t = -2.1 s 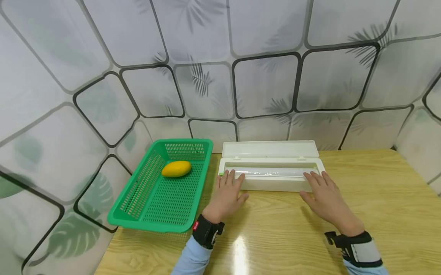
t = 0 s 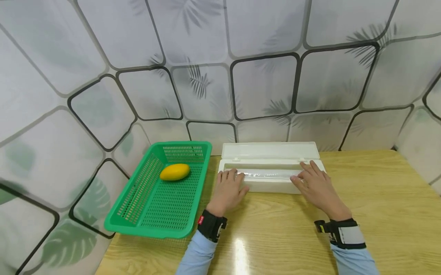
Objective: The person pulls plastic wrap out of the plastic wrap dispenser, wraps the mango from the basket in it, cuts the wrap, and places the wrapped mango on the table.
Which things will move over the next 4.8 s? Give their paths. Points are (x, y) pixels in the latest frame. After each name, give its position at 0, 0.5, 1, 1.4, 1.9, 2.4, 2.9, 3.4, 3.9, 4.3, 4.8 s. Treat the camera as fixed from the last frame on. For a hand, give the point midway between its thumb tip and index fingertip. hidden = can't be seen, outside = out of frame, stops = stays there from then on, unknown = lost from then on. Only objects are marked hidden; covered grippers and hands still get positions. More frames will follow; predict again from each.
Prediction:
left hand: (246, 181) (244, 182) (242, 179) (241, 180) (241, 178) (238, 175) (236, 172) stops
right hand: (293, 179) (295, 182) (296, 183) (297, 184) (297, 184) (297, 184) (294, 183) (290, 177) (269, 182) (255, 184) (250, 181)

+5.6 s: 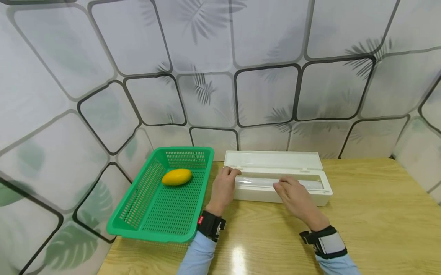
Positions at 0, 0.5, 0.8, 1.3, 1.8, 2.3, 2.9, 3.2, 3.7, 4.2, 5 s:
right hand: (274, 185) (275, 181) (275, 181) (280, 185) (294, 186) (300, 184) (303, 186) (304, 186) (307, 185) (310, 181) (307, 177)

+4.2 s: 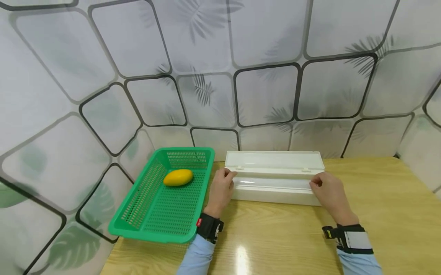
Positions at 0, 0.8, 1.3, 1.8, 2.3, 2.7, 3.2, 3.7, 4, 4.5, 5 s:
right hand: (311, 181) (308, 177) (308, 178) (309, 180) (310, 178) (311, 179) (313, 176) (315, 173) (316, 173) (317, 172) (321, 171)

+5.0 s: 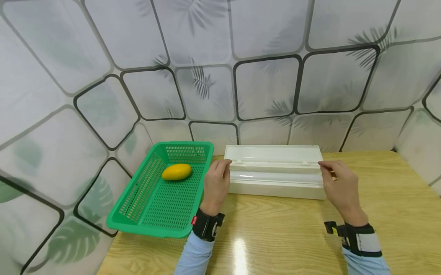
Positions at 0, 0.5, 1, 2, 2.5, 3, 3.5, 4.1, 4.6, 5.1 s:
left hand: (230, 163) (229, 163) (229, 163) (226, 163) (225, 162) (225, 163) (223, 163) (222, 164) stops
right hand: (321, 166) (323, 164) (324, 166) (327, 167) (329, 169) (329, 174) (331, 171) (335, 171) (337, 175) (340, 174)

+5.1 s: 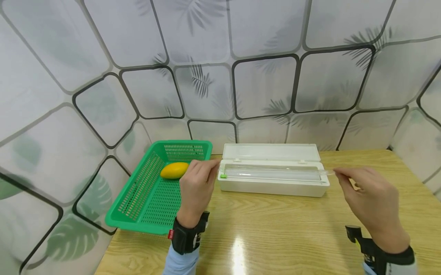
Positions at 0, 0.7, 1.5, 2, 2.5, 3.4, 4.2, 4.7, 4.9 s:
clear plastic wrap: (276, 171) (276, 174) (277, 189) (276, 200) (276, 203) (277, 202) (277, 201) (278, 206) (278, 211)
left hand: (219, 163) (217, 167) (216, 193) (216, 217) (216, 222) (213, 217) (211, 216) (212, 222) (215, 234)
right hand: (337, 171) (337, 176) (342, 208) (336, 227) (336, 230) (344, 229) (349, 226) (348, 233) (343, 241)

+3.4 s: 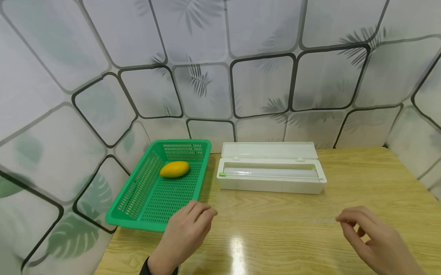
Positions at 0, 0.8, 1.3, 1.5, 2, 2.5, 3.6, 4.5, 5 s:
clear plastic wrap: (274, 198) (275, 198) (275, 202) (275, 207) (274, 215) stops
left hand: (212, 213) (210, 212) (211, 219) (215, 230) (220, 250) (225, 250) (225, 245) stops
right hand: (339, 224) (344, 220) (343, 227) (338, 235) (326, 257) (318, 257) (314, 257) (314, 250) (312, 248)

